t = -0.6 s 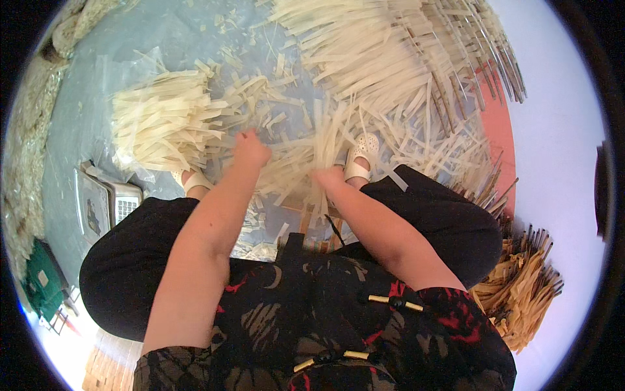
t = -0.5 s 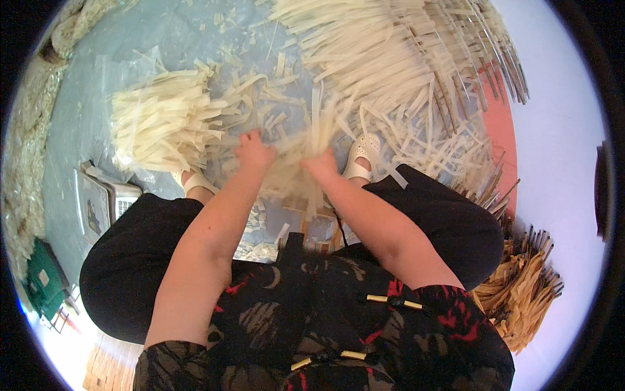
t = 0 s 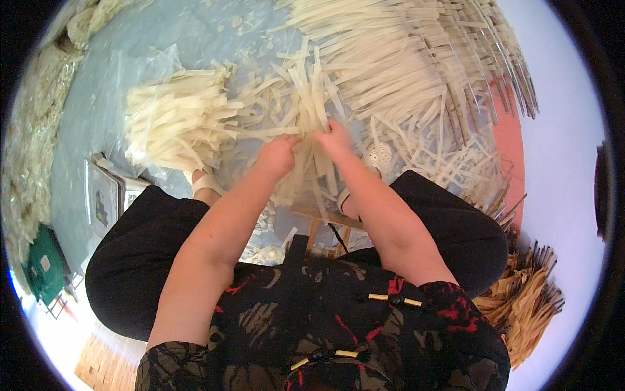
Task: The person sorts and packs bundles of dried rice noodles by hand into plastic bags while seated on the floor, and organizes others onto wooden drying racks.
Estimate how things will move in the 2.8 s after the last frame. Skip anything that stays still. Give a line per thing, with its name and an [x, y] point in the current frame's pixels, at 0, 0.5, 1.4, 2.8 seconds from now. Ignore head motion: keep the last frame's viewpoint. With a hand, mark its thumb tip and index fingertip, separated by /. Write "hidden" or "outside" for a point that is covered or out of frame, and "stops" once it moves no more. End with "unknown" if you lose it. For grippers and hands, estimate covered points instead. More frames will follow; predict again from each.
bunch of long pale flat rice noodles: [311, 117] [312, 119] [307, 123] [398, 50]
left hand: [289, 154]/[298, 139] [296, 132]/[293, 128] [283, 108]/[268, 101] [319, 127]/[326, 13]
right hand: [314, 134]/[323, 125] [345, 123]/[345, 123] [330, 118]/[333, 129] [393, 86]/outside

